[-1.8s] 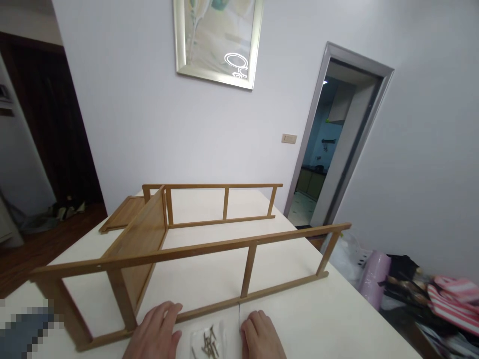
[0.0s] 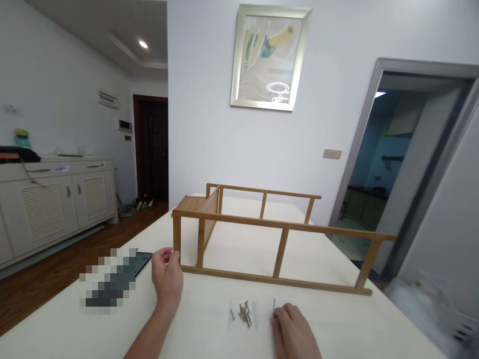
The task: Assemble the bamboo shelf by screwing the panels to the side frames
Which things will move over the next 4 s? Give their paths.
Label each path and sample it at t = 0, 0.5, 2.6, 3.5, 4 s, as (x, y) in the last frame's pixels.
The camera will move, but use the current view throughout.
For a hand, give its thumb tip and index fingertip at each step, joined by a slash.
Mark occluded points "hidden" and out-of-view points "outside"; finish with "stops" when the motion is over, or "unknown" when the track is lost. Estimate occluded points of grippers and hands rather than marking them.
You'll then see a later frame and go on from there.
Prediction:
left hand: (178, 252)/(174, 251) (220, 286)/(223, 281) (201, 219)/(202, 221) (195, 212)/(199, 214) (189, 205)/(193, 205)
right hand: (278, 316)/(275, 322) (284, 318)/(275, 320) (215, 199)/(213, 206) (201, 199)/(202, 202) unknown

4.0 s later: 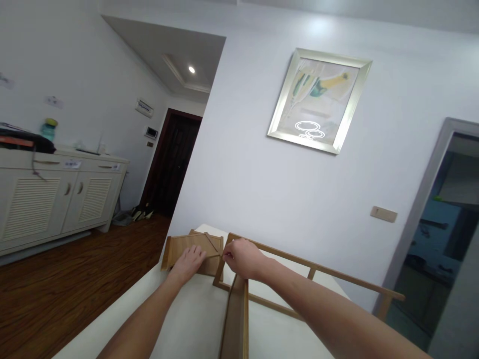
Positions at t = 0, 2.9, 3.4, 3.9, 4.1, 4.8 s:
bamboo shelf panel: (192, 251) hidden outside outside outside outside
left hand: (196, 257)/(202, 256) outside outside/(351, 299) (347, 317)/(338, 296) (333, 317)/(331, 316) (328, 325)/(329, 335)

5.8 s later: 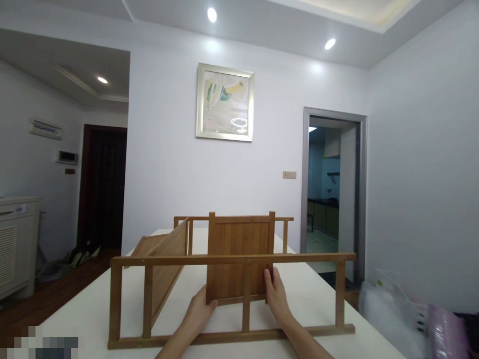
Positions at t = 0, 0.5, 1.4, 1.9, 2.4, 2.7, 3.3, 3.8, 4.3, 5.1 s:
bamboo shelf panel: (240, 257) (238, 256) (243, 245) (237, 249) (249, 248) (265, 249) (254, 257) (244, 258) (244, 259) (248, 259)
left hand: (215, 297)/(217, 284) (212, 299)/(214, 292) (223, 270)/(220, 264) (230, 272)/(230, 261) (241, 286)/(241, 271) (252, 309)/(255, 295) (248, 316)/(256, 304) (252, 310)/(251, 282) (249, 308)/(247, 284) (248, 320)/(252, 297)
right hand: (267, 268)/(264, 268) (265, 278)/(263, 268) (259, 270)/(257, 267) (248, 278)/(246, 275) (260, 276)/(260, 274) (263, 280)/(264, 280) (254, 292)/(255, 293) (249, 297)/(247, 299) (247, 296)/(240, 295) (246, 299)/(245, 285)

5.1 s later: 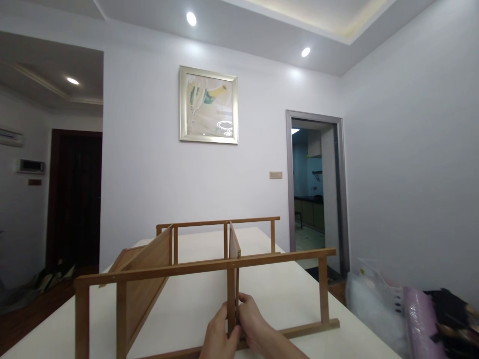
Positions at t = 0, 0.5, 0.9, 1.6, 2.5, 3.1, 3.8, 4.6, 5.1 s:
bamboo shelf panel: (235, 263) (233, 262) (234, 264) (229, 265) (230, 265) (229, 267) (227, 265) (226, 263) (223, 266)
left hand: (235, 327)/(238, 302) (238, 331)/(238, 299) (235, 337)/(240, 304) (231, 335)/(235, 300) (232, 336)/(235, 307) (236, 332)/(235, 308) (233, 334)/(233, 311) (231, 327)/(232, 309) (216, 347)/(218, 307)
right hand: (233, 305)/(233, 290) (231, 305)/(233, 287) (231, 303)/(233, 287) (225, 306)/(224, 287) (227, 305)/(224, 287) (237, 305)/(231, 301) (235, 307)/(232, 304) (221, 309)/(226, 304) (227, 312)/(227, 307)

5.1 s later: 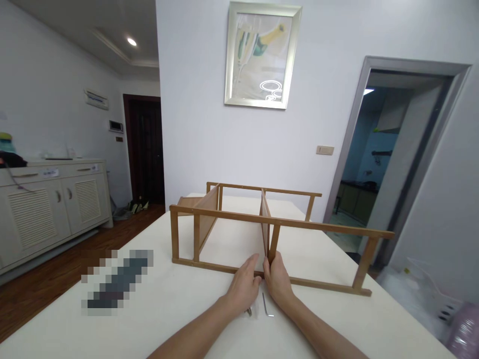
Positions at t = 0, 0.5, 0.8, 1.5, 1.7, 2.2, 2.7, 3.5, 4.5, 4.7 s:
left hand: (258, 278)/(260, 254) (266, 274)/(273, 247) (258, 278)/(267, 258) (157, 287)/(155, 275) (141, 284)/(130, 276) (220, 269)/(219, 264) (268, 253)/(271, 246) (267, 257)/(270, 248) (269, 260)/(268, 250) (270, 261)/(267, 251)
right hand: (268, 259)/(267, 256) (268, 260)/(268, 257) (269, 260)/(268, 259) (266, 250)/(267, 251) (266, 250)/(267, 250) (266, 250)/(266, 251) (267, 253)/(266, 251) (265, 261)/(264, 250) (269, 267)/(263, 251) (270, 268)/(263, 253)

